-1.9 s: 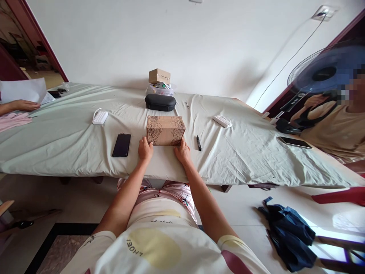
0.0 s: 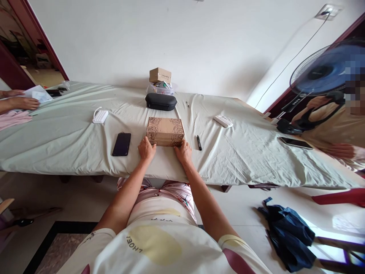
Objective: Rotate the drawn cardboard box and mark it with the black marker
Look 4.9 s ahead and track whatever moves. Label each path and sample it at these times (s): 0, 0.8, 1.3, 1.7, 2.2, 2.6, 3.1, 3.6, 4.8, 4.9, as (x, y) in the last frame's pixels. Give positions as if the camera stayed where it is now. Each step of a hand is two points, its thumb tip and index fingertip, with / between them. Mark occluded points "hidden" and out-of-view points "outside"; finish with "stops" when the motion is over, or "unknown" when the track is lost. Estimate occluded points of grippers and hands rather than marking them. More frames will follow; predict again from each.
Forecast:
left hand: (154, 145)/(147, 138) (163, 145)/(143, 131) (156, 138)/(143, 130) (149, 139)/(149, 133) (150, 137)/(145, 130) (154, 142)/(147, 133) (154, 142)/(146, 133) (155, 138)/(145, 130) (165, 144)/(155, 131) (166, 144)/(157, 131)
right hand: (175, 146)/(180, 140) (170, 144)/(185, 135) (180, 141)/(186, 132) (190, 140)/(193, 135) (183, 141)/(185, 135) (178, 146)/(182, 137) (177, 147)/(181, 137) (173, 145)/(172, 143) (178, 142)/(184, 133) (176, 142)/(182, 132)

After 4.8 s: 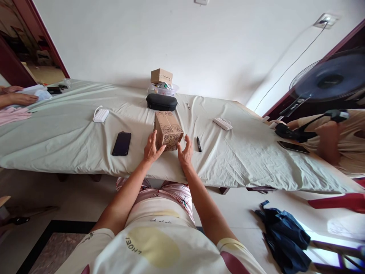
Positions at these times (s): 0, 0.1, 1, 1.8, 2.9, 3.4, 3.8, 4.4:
cardboard box with black drawings: (169, 130) (168, 130) (168, 130) (165, 130) (173, 137) (170, 133) stops
left hand: (165, 144)/(155, 131) (166, 145)/(158, 131) (162, 143)/(163, 133) (166, 145)/(149, 128) (161, 144)/(152, 129) (158, 140)/(150, 130) (160, 141)/(152, 130) (162, 144)/(164, 134)
right hand: (178, 143)/(184, 134) (176, 143)/(182, 133) (176, 142)/(179, 131) (165, 151)/(163, 142) (189, 140)/(190, 137) (180, 145)/(184, 140) (183, 142)/(186, 137) (172, 145)/(172, 136)

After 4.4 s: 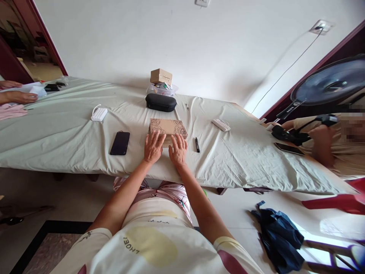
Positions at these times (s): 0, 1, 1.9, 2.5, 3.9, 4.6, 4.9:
cardboard box with black drawings: (168, 132) (166, 132) (171, 126) (164, 123) (166, 126) (167, 134) (167, 133)
left hand: (160, 144)/(162, 134) (159, 145)/(164, 135) (161, 144)/(157, 132) (157, 144)/(152, 134) (149, 139)/(141, 131) (152, 141)/(149, 142) (152, 142)/(149, 143)
right hand: (171, 145)/(170, 136) (180, 145)/(184, 135) (183, 143)/(193, 133) (168, 149)/(167, 144) (181, 145)/(180, 137) stops

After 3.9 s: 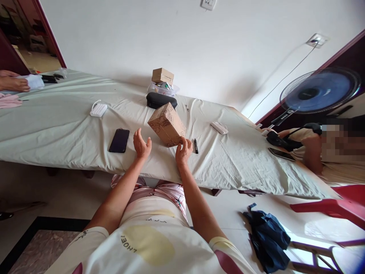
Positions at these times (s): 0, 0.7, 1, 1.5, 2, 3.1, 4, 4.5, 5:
cardboard box with black drawings: (167, 126) (167, 133) (167, 133) (166, 132) stops
left hand: (149, 137)/(142, 129) (152, 140)/(149, 141) (152, 141)/(148, 142) (154, 141)/(147, 128) (153, 144)/(152, 130) (156, 144)/(159, 131) (154, 141)/(152, 130) (150, 142)/(146, 132) (152, 142)/(146, 132)

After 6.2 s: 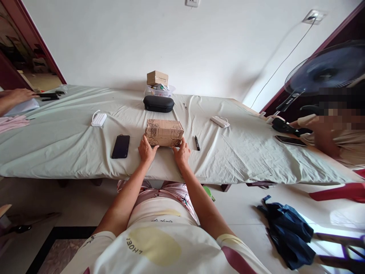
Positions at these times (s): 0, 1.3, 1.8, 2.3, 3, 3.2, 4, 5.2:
left hand: (156, 145)/(143, 135) (145, 143)/(146, 142) (145, 143)/(146, 144) (144, 144)/(145, 142) (152, 145)/(149, 132) (151, 145)/(150, 132) (153, 145)/(150, 132) (171, 136)/(175, 129)
right hand: (174, 145)/(181, 137) (181, 147)/(180, 141) (180, 146)/(178, 146) (181, 142)/(179, 146) (177, 146)/(179, 135) (176, 147)/(179, 135) (195, 145)/(197, 139) (198, 145)/(197, 141)

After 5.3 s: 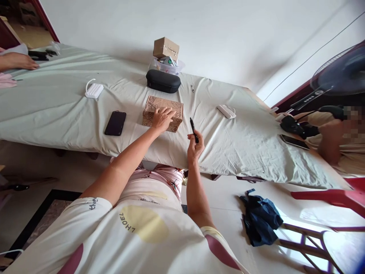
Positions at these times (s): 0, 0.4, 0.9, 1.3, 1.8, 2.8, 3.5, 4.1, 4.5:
black marker: (194, 130) (178, 129) (179, 132) (182, 134) (177, 134) (176, 132) (190, 126) (190, 129) (191, 131)
left hand: (171, 119)/(177, 112) (166, 120)/(175, 110) (167, 120)/(175, 111) (167, 120)/(176, 111) (167, 120)/(176, 111) (167, 121)/(176, 111) (166, 122)/(177, 108) (113, 122)/(104, 122) (121, 124)/(108, 124)
right hand: (193, 135)/(192, 130) (178, 137)/(174, 132) (178, 139)/(175, 134) (181, 139)/(178, 135) (176, 138)/(174, 134) (177, 138)/(174, 134) (186, 138)/(185, 132) (181, 138)/(186, 131) (181, 138)/(187, 133)

